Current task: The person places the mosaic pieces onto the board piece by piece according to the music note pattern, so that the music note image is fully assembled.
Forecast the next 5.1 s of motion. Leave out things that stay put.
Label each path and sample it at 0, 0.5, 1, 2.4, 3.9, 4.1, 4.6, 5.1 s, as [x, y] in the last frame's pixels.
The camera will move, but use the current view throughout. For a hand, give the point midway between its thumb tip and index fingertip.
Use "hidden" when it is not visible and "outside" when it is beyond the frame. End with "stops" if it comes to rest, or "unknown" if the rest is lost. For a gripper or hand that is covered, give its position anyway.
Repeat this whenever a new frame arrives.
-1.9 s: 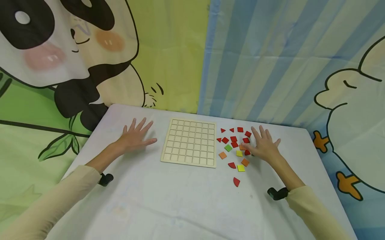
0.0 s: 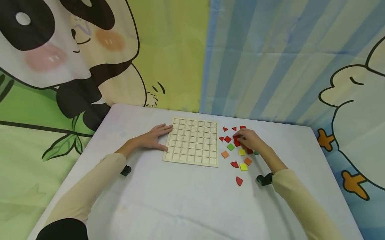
red square mosaic tile: [235, 138] [233, 136] [234, 133] [195, 122] stops
right hand: [234, 138] [231, 136] [232, 135] [192, 124] [241, 139] [244, 140] [254, 142] [254, 143]

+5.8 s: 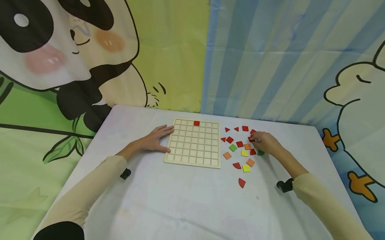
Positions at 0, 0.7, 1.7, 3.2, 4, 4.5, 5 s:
red square mosaic tile: [251, 139] [244, 130] [195, 128] stops
right hand: [250, 142] [240, 132] [193, 131] [195, 129] [236, 145] stops

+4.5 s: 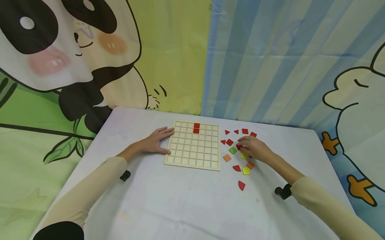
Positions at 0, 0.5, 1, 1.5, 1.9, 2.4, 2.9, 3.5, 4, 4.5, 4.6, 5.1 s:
red square mosaic tile: [239, 147] [239, 145] [234, 136] [206, 130] [203, 131] stops
red square mosaic tile: [230, 142] [230, 142] [230, 142] [230, 142] [230, 142] [230, 142] [230, 142] [230, 142] [230, 142] [231, 141] [231, 141] [212, 138]
right hand: [238, 149] [236, 148] [231, 140] [203, 133] [200, 134] [199, 134] [201, 131] [225, 141] [228, 145] [228, 144] [228, 144] [209, 140]

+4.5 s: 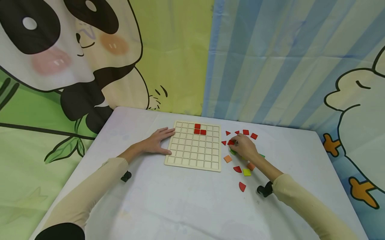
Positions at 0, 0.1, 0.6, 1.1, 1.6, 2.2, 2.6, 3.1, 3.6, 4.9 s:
red square mosaic tile: [232, 142] [232, 142] [213, 138] [197, 135] stops
red square mosaic tile: [254, 136] [254, 136] [254, 136] [254, 136] [254, 136] [254, 136] [254, 136] [254, 136] [254, 136] [244, 129]
right hand: [229, 145] [229, 145] [210, 140] [193, 138] [192, 139] [193, 140] [198, 138] [240, 135] [252, 134] [242, 131]

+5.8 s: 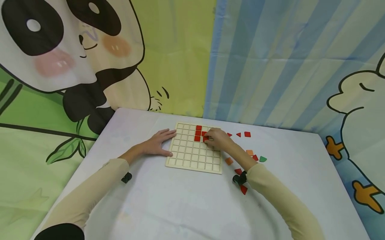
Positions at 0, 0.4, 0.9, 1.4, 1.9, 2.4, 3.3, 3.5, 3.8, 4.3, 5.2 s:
red square mosaic tile: [247, 134] [247, 134] [247, 134] [247, 134] [247, 134] [247, 134] [248, 134] [248, 134] [248, 134] [241, 135] [213, 139]
right hand: [203, 141] [201, 142] [201, 142] [202, 144] [213, 144] [242, 135] [245, 135] [245, 135] [245, 136] [237, 137] [209, 142]

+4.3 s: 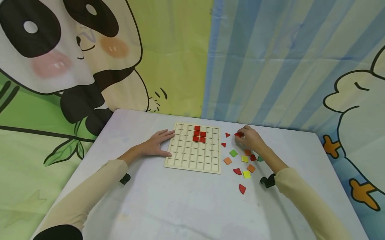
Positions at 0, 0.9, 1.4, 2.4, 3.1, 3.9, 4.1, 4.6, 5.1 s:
red square mosaic tile: [239, 135] [211, 139] stops
right hand: [236, 137] [207, 142] [206, 142] [206, 143] [216, 143] [246, 150] [247, 151] [241, 154] [225, 149]

